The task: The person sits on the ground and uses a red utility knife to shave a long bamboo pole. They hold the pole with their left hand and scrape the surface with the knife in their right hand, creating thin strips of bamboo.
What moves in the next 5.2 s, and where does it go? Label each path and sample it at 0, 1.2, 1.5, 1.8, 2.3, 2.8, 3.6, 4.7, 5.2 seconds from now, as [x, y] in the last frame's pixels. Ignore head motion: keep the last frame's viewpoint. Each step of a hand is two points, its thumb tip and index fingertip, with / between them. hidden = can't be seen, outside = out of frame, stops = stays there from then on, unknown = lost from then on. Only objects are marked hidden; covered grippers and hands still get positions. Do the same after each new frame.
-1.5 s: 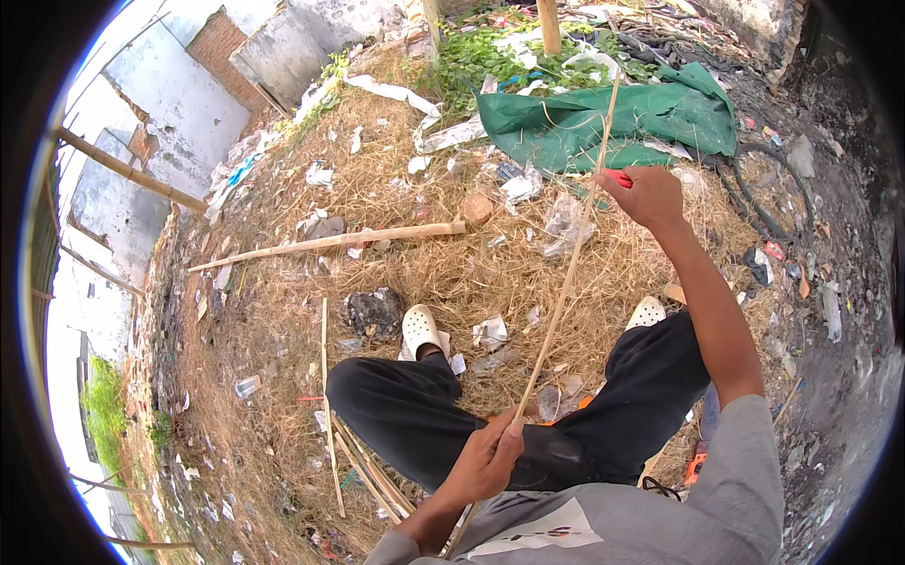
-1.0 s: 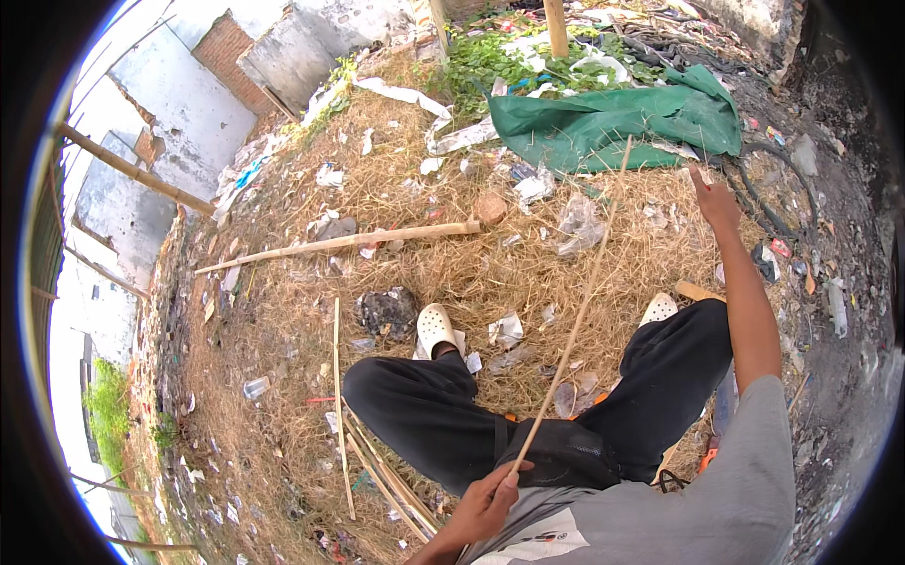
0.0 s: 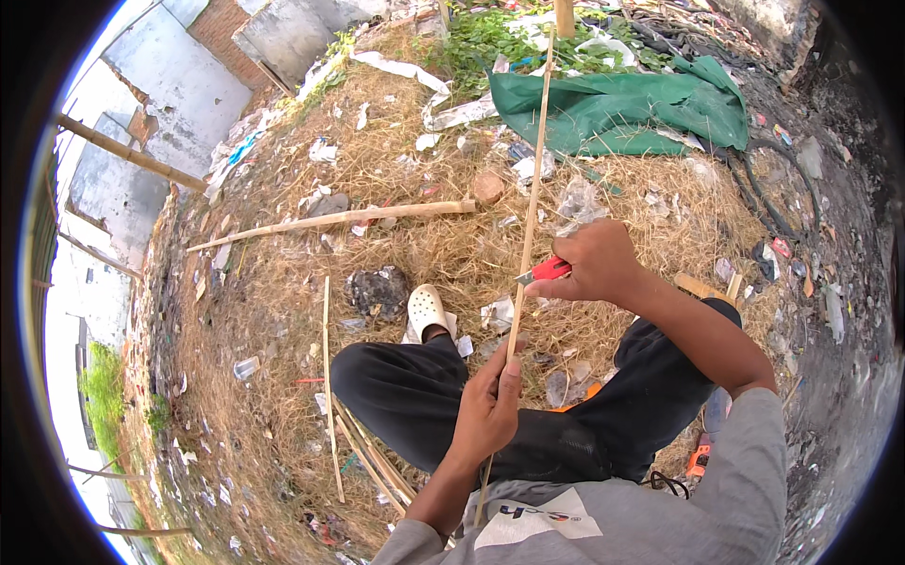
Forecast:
long split bamboo strip: [522, 290] [496, 332] [530, 320] [550, 326] [571, 333] [501, 277] [507, 273] [523, 304] [596, 347]
red utility knife: [552, 270] [696, 152] [624, 183] [627, 169] [693, 144] [606, 217] [534, 318] [560, 222] [610, 191]
left hand: [516, 364]/[522, 343] [463, 455]/[474, 441] [480, 458]/[490, 439] [484, 480]/[482, 456] [477, 477]/[484, 459] [477, 375]/[513, 374] [484, 369]/[508, 391] [487, 415]/[491, 447] [497, 494]/[494, 520]
right hand: [531, 295]/[579, 269] [673, 142]/[695, 184] [596, 185]/[630, 198] [605, 174]/[638, 179] [683, 123]/[699, 158] [578, 226]/[615, 230] [521, 354]/[557, 308] [540, 245]/[585, 220] [666, 101]/[677, 136]

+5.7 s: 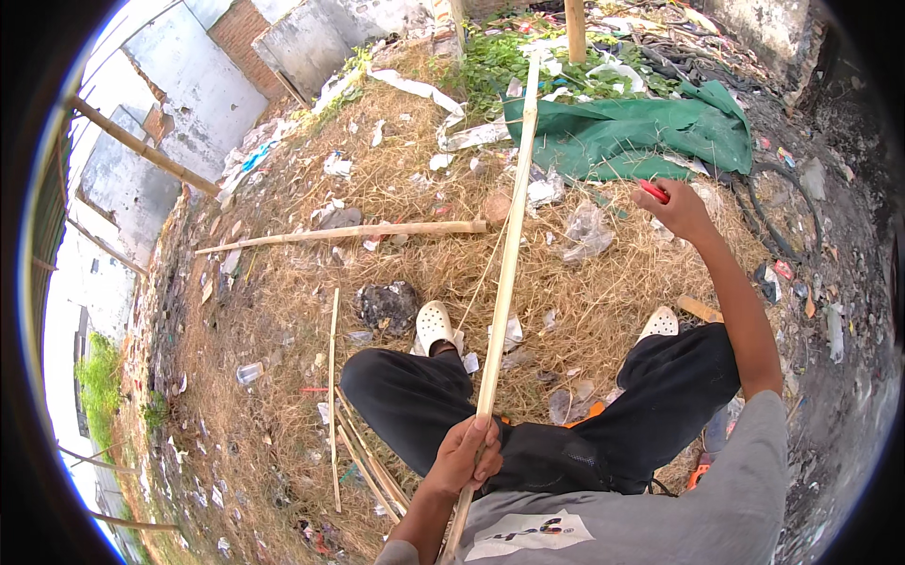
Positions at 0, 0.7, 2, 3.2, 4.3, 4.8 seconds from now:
long split bamboo strip: [503, 299] hidden [538, 311] [451, 310] [521, 306] [544, 319]
red utility knife: [655, 191] [598, 204] [653, 140] [759, 236] [548, 285] [597, 201]
right hand: [634, 197]/[664, 208] [598, 203]/[580, 181] [629, 140]/[634, 130] [748, 243]/[756, 242] [525, 308]/[573, 281] [569, 213]/[612, 214]

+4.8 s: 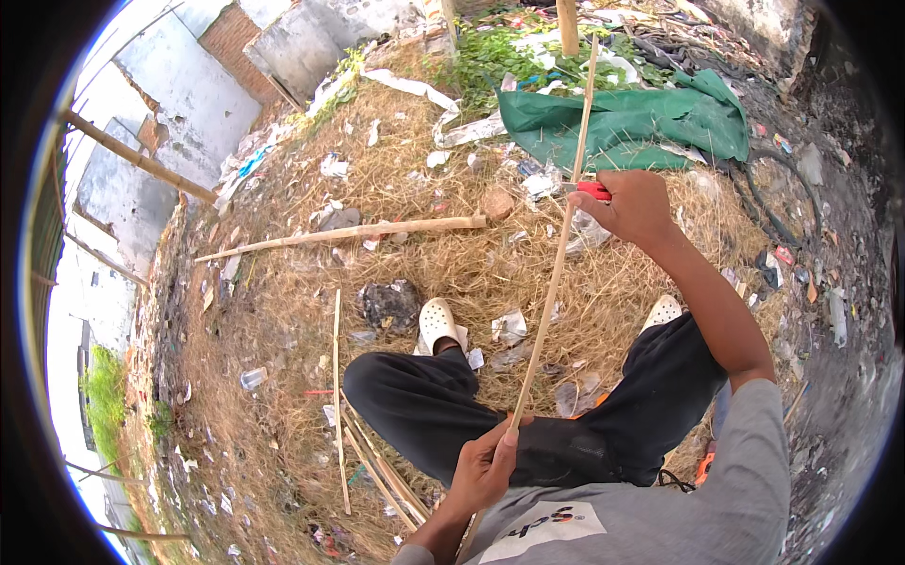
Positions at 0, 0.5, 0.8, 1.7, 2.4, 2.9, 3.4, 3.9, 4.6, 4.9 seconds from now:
long split bamboo strip: [547, 311] [566, 330] [576, 330] [530, 309] [590, 362] [517, 282] [550, 303] [537, 336] [498, 285] [501, 279]
red utility knife: [595, 191] [632, 163] [626, 168] [609, 182] [639, 173] [657, 167] [642, 139] [728, 124] [540, 283] [535, 296]
left hand: [511, 433]/[526, 419] [504, 476]/[515, 464] [484, 492]/[497, 481] [476, 459]/[486, 447] [475, 498]/[475, 482] [475, 431]/[495, 425] [489, 449]/[502, 439] [479, 460]/[505, 463] [485, 380]/[511, 399] [489, 379]/[508, 407]
right hand: [568, 203]/[611, 203] [610, 168]/[644, 170] [679, 123]/[695, 155] [590, 191]/[621, 194] [694, 126]/[706, 154] [634, 167]/[655, 181] [615, 129]/[612, 131] [708, 113]/[705, 129] [524, 306]/[563, 283] [520, 328]/[560, 287]

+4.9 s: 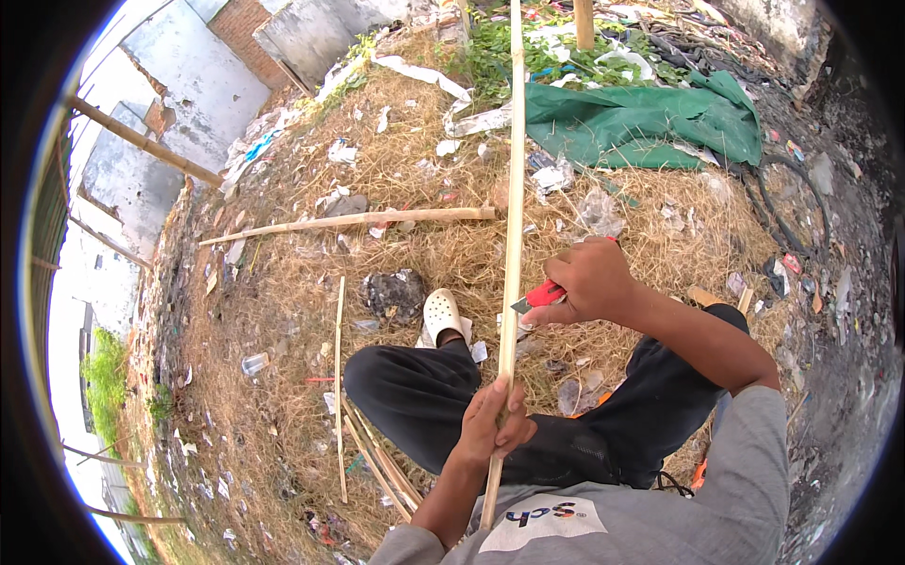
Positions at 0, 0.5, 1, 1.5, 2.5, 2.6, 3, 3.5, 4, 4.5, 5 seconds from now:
long split bamboo strip: [512, 275] [516, 273] [507, 276] [522, 290] [531, 294] [545, 300] [576, 315] [573, 302] [614, 340] [565, 304] [507, 281]
red utility knife: [546, 294] [554, 264] [546, 229] [577, 154] [614, 168] [614, 167] [661, 130] [654, 152] [672, 139] [687, 129] [545, 295]
left hand: [494, 377]/[513, 406] [499, 380]/[514, 412] [494, 387]/[509, 419] [492, 428]/[503, 455] [489, 447]/[498, 470] [496, 457]/[502, 480] [501, 484]/[502, 506] [500, 477]/[502, 501] [517, 507]/[511, 529] [504, 467]/[505, 491] [490, 396]/[520, 386]
right hand: [529, 327]/[571, 286] [532, 295]/[576, 256] [525, 252]/[573, 226] [550, 163]/[587, 161] [597, 173]/[623, 183] [597, 170]/[623, 179] [648, 118]/[658, 144] [636, 147]/[644, 159] [693, 111]/[702, 145] [679, 111]/[675, 145] [524, 322]/[572, 293]

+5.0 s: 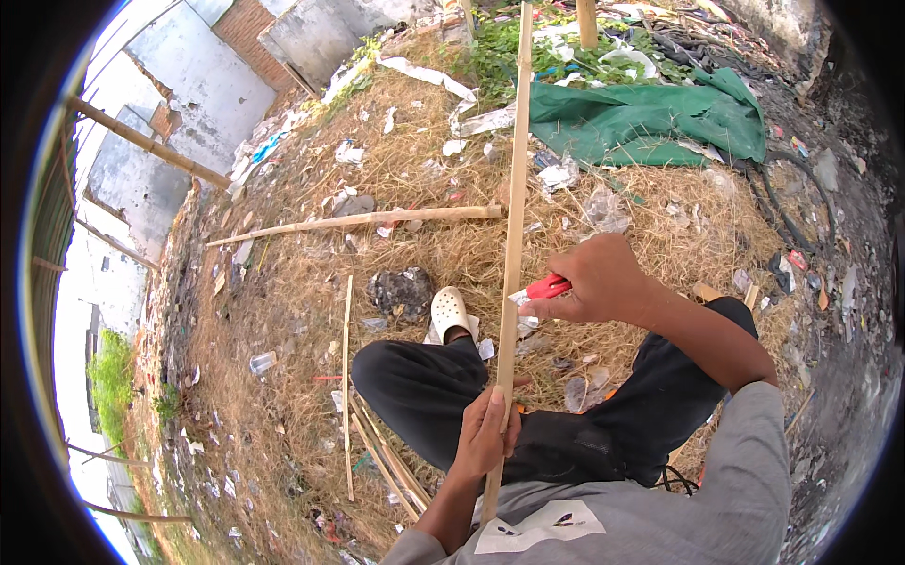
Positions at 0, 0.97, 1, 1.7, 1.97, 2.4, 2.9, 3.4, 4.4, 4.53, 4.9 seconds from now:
long split bamboo strip: [512, 275] [518, 283] [522, 283] [516, 301] [535, 300] [517, 296] [550, 309] [536, 335] [508, 279] [508, 276] [520, 281]
red utility knife: [549, 288] [540, 272] [547, 252] [537, 294] [579, 197] [556, 237] [603, 175] [583, 213] [529, 305] [532, 301] [537, 286]
left hand: [495, 388]/[525, 380] [502, 395]/[521, 379] [503, 399]/[521, 381] [504, 407]/[511, 390] [506, 422]/[513, 405] [500, 421]/[506, 404] [509, 442]/[515, 425] [482, 472]/[494, 460] [496, 363]/[520, 353] [494, 361]/[518, 353] [501, 379]/[523, 369]
right hand: [528, 314]/[576, 286] [521, 298]/[571, 273] [522, 286]/[573, 264] [520, 310]/[567, 288] [550, 218]/[594, 218] [534, 255]/[584, 244] [579, 180]/[617, 189] [697, 122]/[707, 160] [514, 338]/[562, 302] [514, 333]/[563, 300] [518, 312]/[569, 290]

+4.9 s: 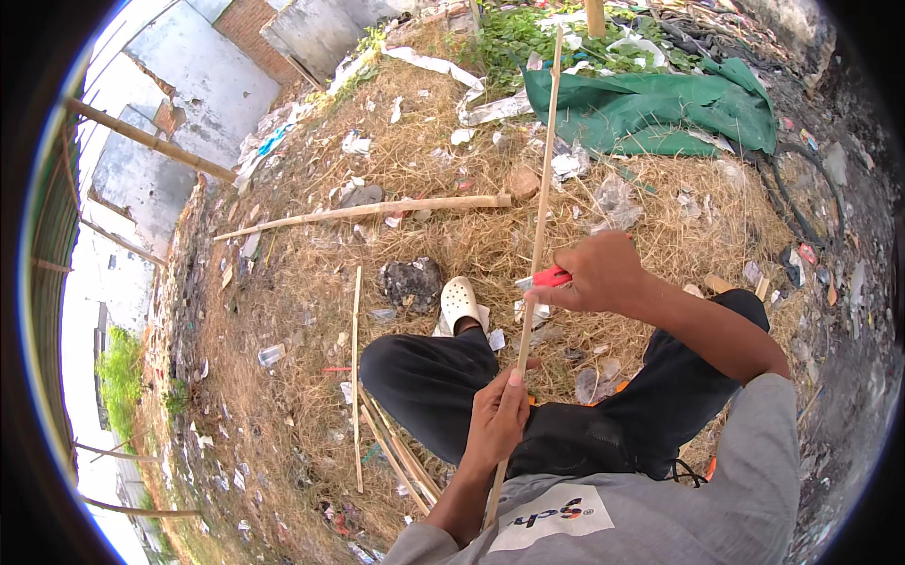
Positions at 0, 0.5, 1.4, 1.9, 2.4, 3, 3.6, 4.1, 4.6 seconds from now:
long split bamboo strip: [534, 271] [546, 276] [540, 286] [535, 290] [560, 320] [533, 313] [585, 262] [575, 266] [536, 277]
red utility knife: [552, 277] [576, 223] [567, 246] [574, 216] [630, 149] [635, 149] [639, 149] [633, 137] [564, 312]
left hand: [515, 372]/[537, 361] [522, 378]/[535, 364] [518, 397]/[523, 383] [513, 406]/[517, 392] [510, 466]/[512, 450] [501, 443]/[504, 436] [532, 404]/[549, 422] [532, 405]/[543, 417] [519, 364]/[541, 390]
right hand: [532, 303]/[584, 281] [551, 240]/[600, 231] [545, 265]/[592, 254] [552, 232]/[597, 222] [608, 155]/[646, 161] [719, 152]/[734, 185] [615, 145]/[623, 171] [615, 128]/[623, 162] [548, 349]/[590, 307]

